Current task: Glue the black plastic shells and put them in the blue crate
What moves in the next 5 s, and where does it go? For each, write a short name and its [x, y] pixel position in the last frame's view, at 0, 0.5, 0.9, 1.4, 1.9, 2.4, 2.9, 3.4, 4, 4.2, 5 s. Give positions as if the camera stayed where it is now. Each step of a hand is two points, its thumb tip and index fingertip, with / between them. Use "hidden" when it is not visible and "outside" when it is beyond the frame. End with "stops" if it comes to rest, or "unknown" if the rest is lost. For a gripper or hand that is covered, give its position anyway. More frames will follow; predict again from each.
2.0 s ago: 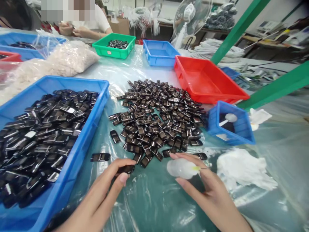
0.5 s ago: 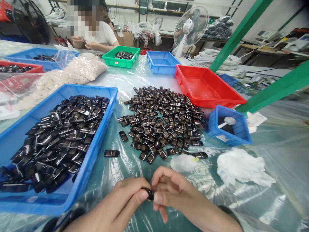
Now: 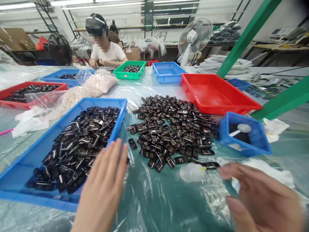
translucent glue bottle with yellow nozzle: [192, 173] [189, 180] [192, 195] [191, 198] [191, 199] [191, 199] [191, 199] [191, 199] [192, 199] [192, 199] [193, 201]
black plastic shell: [133, 167] [146, 177] [147, 179] [150, 183] [152, 190] stops
left hand: [116, 168]/[124, 143] [144, 179]/[152, 167] [142, 182]/[155, 170] [143, 189]/[159, 177] [145, 193]/[160, 181] [144, 195]/[160, 181] [147, 195]/[156, 172] [147, 192]/[156, 181] [149, 188]/[156, 178] [149, 190]/[156, 181] [150, 193]/[157, 182]

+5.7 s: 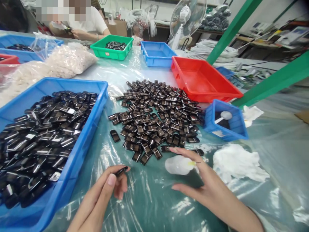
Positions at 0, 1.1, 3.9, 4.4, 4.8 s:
black plastic shell: [197, 153] [197, 153] [202, 160] [185, 191] [163, 192]
right hand: [179, 175]/[178, 152] [211, 151]/[210, 153] [203, 159]/[196, 154] [194, 197]/[186, 189] unknown

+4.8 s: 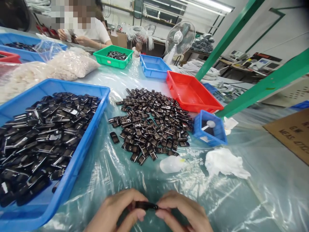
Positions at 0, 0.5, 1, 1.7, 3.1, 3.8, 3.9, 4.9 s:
translucent glue bottle with yellow nozzle: [172, 164] [172, 164] [173, 183] [179, 194] [177, 196] [178, 194] [178, 194] [176, 190]
black plastic shell: [160, 185] [135, 184] [130, 177] [132, 185] [135, 194] [136, 190] stops

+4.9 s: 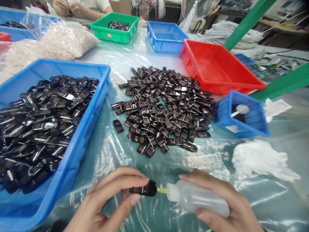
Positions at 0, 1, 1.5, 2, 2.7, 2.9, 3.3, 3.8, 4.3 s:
translucent glue bottle with yellow nozzle: [197, 198] [145, 186] [147, 182] [190, 164] stops
black plastic shell: [143, 188] [144, 197] [138, 189] [133, 182] [138, 187] [139, 192] [145, 205] [147, 217] hidden
right hand: [190, 204]/[182, 178] [160, 194]/[161, 165] [155, 188]/[150, 166] [193, 174]/[208, 162] [176, 198]/[160, 197] [168, 201]/[161, 212] [161, 217]/[164, 211] outside/[157, 207] [187, 168]/[207, 144]

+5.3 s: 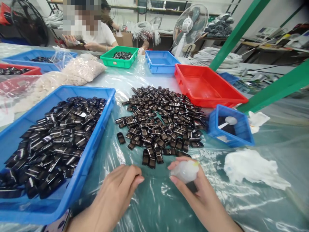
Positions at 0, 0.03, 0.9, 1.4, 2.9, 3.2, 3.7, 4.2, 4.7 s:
translucent glue bottle with yellow nozzle: [184, 171] [185, 171] [183, 194] [180, 192] [180, 195] [182, 196] [181, 193] stops
black plastic shell: hidden hidden [136, 174] [139, 182] [140, 188] [142, 186] stops
left hand: [141, 173]/[140, 180] [140, 173]/[140, 182] [136, 178]/[145, 170] [140, 186]/[149, 176] [144, 194]/[151, 177] [142, 191]/[152, 178] [137, 188]/[148, 175] stops
right hand: [174, 174]/[175, 163] [174, 174]/[175, 162] [174, 204]/[173, 180] [171, 200]/[172, 179] [172, 213]/[169, 182] [174, 212]/[173, 182] [172, 206]/[172, 180] stops

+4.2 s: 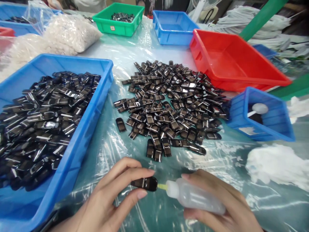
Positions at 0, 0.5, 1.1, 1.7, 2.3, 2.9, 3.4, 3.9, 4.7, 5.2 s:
translucent glue bottle with yellow nozzle: [196, 196] [196, 195] [196, 163] stops
black plastic shell: [144, 183] [144, 184] [133, 163] [133, 168] [132, 168] [133, 169] [133, 169] [137, 187] [140, 201] hidden
left hand: [141, 188]/[154, 175] [141, 187]/[154, 176] [133, 164]/[139, 155] [134, 171]/[141, 159] [132, 171]/[139, 160] [134, 171]/[140, 160] [134, 172]/[139, 159] [136, 187]/[149, 180] [136, 198]/[154, 197] [80, 164]/[69, 128]
right hand: [185, 209]/[182, 180] [183, 209]/[181, 179] [188, 167]/[190, 148] [156, 167]/[147, 161] [157, 164]/[150, 159] [153, 164]/[146, 164] [151, 169]/[145, 173] [149, 196]/[155, 195] [150, 206]/[157, 197] unknown

